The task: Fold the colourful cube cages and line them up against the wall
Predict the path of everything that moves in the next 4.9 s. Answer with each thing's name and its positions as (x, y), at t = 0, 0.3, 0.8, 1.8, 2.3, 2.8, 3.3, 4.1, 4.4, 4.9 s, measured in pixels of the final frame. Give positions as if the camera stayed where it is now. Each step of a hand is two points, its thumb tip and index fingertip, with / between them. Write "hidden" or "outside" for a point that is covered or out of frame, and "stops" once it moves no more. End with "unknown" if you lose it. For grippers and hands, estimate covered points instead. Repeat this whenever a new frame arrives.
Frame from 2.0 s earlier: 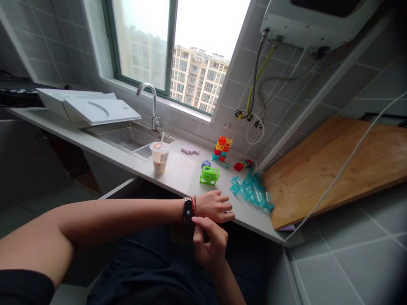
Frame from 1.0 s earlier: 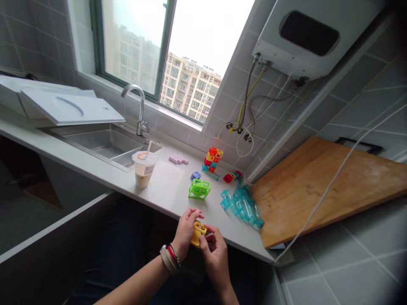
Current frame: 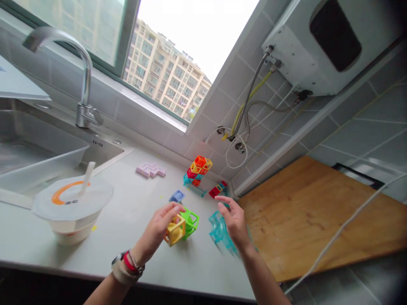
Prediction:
yellow cube cage: (175, 230) (156, 222) (154, 218) (156, 220) stops
left hand: (182, 209)/(184, 216) (158, 199)/(165, 205) (157, 199)/(161, 204) (159, 201)/(162, 207) (159, 201)/(162, 207) (159, 202)/(162, 209) stops
right hand: (221, 206)/(217, 200) (215, 178)/(212, 178) (207, 166)/(203, 160) (206, 167)/(200, 158) (207, 166)/(210, 158) (205, 171)/(213, 158) (203, 173)/(207, 167) (204, 172)/(206, 162) stops

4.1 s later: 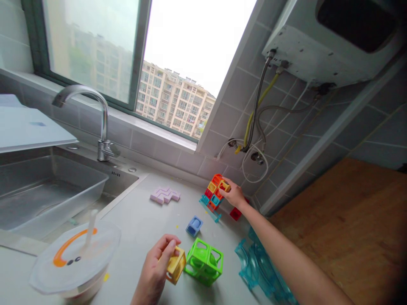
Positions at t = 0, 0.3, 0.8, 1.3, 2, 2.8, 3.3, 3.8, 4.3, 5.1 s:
yellow cube cage: (176, 264) (176, 265) (176, 265) (176, 264) outside hidden hidden hidden hidden hidden
yellow cube cage: (225, 186) (225, 186) (226, 186) (229, 185) outside hidden hidden hidden hidden hidden
left hand: (177, 241)/(179, 246) (177, 241)/(179, 245) (178, 241)/(180, 246) (177, 240)/(179, 245) outside unknown
right hand: (221, 190)/(222, 178) (222, 190)/(223, 178) (224, 191)/(222, 177) (224, 187)/(232, 181) outside unknown

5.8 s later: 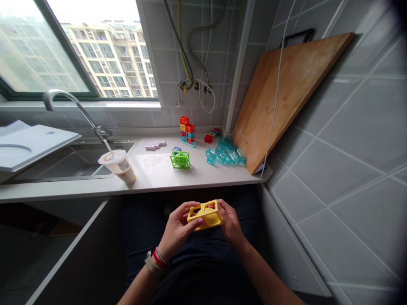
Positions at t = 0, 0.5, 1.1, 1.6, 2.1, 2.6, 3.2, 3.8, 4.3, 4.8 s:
yellow cube cage: (196, 217) (196, 222) (183, 226) (181, 230) (186, 230) (187, 229) (180, 242) (153, 168) (158, 171) (157, 170)
yellow cube cage: (212, 213) (210, 217) (197, 220) (197, 226) (201, 225) (202, 225) (196, 233) (152, 159) (159, 163) (157, 162)
left hand: (204, 220)/(201, 206) (202, 223)/(200, 212) (191, 224)/(187, 215) (186, 219)/(190, 219) (192, 223)/(193, 218) (192, 220)/(193, 218) (188, 235)/(195, 217) (147, 160)/(150, 159) (155, 163)/(158, 162) (152, 164)/(155, 162)
right hand: (218, 204)/(210, 208) (215, 207)/(209, 212) (207, 219)/(206, 204) (190, 242)/(203, 203) (193, 237)/(205, 203) (192, 236)/(200, 206) (191, 259)/(184, 220) (192, 147)/(192, 141) (182, 130)/(188, 122) (187, 124)/(190, 121)

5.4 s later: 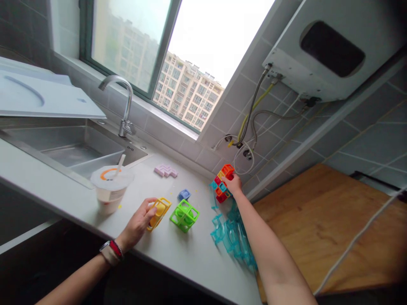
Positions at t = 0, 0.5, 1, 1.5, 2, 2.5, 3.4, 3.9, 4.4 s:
yellow cube cage: (153, 219) (153, 218) (154, 219) (169, 224) (206, 227) (201, 228) (201, 237) (202, 241) (204, 246)
yellow cube cage: (162, 207) (162, 206) (162, 206) (174, 204) (213, 211) (207, 212) (205, 227) (204, 230) (207, 231)
yellow cube cage: (222, 175) (226, 178) (231, 182) (236, 216) (237, 229) (224, 225) (222, 235) (220, 238) (219, 238)
orange cube cage: (228, 170) (220, 180) (239, 177) (244, 205) (241, 213) (230, 210) (239, 218) (228, 259) (226, 260)
stack of red, teal and orange cubes: (221, 188) (220, 188) (226, 192) (228, 230) (228, 243) (218, 244) (217, 247) (219, 247) (217, 240)
left hand: (157, 208)/(159, 202) (158, 207)/(162, 203) (158, 206)/(163, 202) (177, 214)/(173, 199) (217, 220)/(207, 209) (215, 225)/(208, 208) (214, 241)/(208, 223) (210, 247)/(207, 214) (213, 245)/(216, 224)
right hand: (223, 177)/(227, 176) (222, 188)/(223, 181) (232, 184)/(237, 182) (239, 223)/(234, 206) (238, 237)/(232, 214) (229, 232)/(224, 211) (242, 220)/(236, 213) (227, 267)/(236, 256) (207, 244)/(228, 221)

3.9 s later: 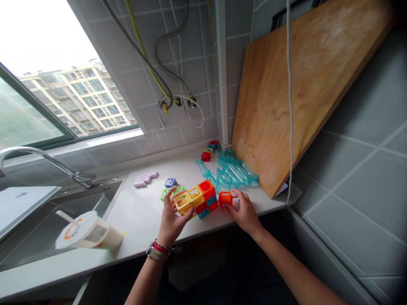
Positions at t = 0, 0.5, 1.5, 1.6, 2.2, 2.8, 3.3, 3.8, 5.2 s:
yellow cube cage: (185, 210) (191, 211) (153, 225) (152, 231) (137, 210) (142, 199) (146, 200) (146, 199) (139, 202)
yellow cube cage: (182, 202) (186, 200) (154, 209) (151, 215) (131, 194) (140, 187) (144, 188) (143, 188) (134, 189)
yellow cube cage: (196, 197) (196, 196) (168, 222) (167, 226) (152, 202) (153, 194) (157, 195) (156, 195) (150, 195)
yellow cube cage: (209, 152) (209, 152) (209, 152) (209, 152) (209, 152) hidden hidden (209, 150) (184, 156)
red cube cage: (206, 157) (206, 157) (206, 157) (206, 157) (206, 157) (206, 157) (204, 157) (202, 151) (175, 161)
left hand: (194, 208)/(178, 188) (198, 205)/(193, 188) (154, 214)/(154, 204) (149, 219)/(152, 211) (121, 200)/(135, 193) (133, 190)/(143, 186) (137, 190)/(146, 187) (137, 189)/(146, 187) (127, 193)/(138, 186)
right hand: (227, 205)/(231, 191) (197, 205)/(197, 179) (218, 201)/(224, 181) (225, 204)/(225, 190) (213, 149)/(212, 152) (205, 157)/(204, 151) (208, 162)/(206, 152) (212, 156)/(206, 150) (180, 152)/(182, 151)

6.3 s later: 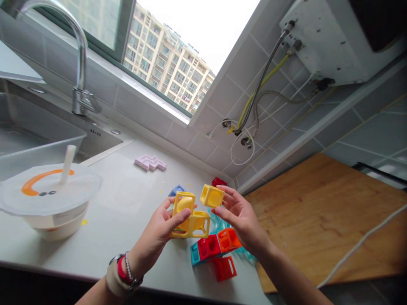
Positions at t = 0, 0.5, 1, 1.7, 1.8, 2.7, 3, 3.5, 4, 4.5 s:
yellow cube cage: (181, 226) (181, 226) (178, 224) (181, 232) (182, 235) (187, 240) (180, 234) (185, 243) (191, 233) (192, 237)
yellow cube cage: (184, 203) (183, 203) (183, 202) (183, 210) (184, 213) (187, 218) (181, 210) (189, 217) (195, 209) (197, 211)
yellow cube cage: (200, 225) (199, 225) (197, 226) (200, 233) (200, 236) (204, 242) (200, 234) (206, 247) (211, 238) (212, 243)
yellow cube cage: (212, 197) (212, 199) (209, 201) (203, 211) (205, 214) (208, 219) (200, 210) (209, 220) (213, 212) (216, 216)
left hand: (194, 209)/(189, 198) (190, 207)/(190, 199) (186, 204)/(193, 202) (194, 222)/(191, 203) (196, 227)/(192, 206) (201, 231)/(196, 210) (192, 211)/(196, 204) (199, 224)/(203, 216) (194, 215)/(191, 196) (196, 221)/(191, 197)
right hand: (218, 209)/(218, 189) (213, 223)/(217, 190) (210, 249)/(212, 202) (216, 223)/(219, 201) (209, 232)/(211, 202) (207, 245)/(212, 202) (212, 240)/(215, 201) (204, 259)/(211, 202) (206, 255)/(212, 201) (208, 279)/(216, 206)

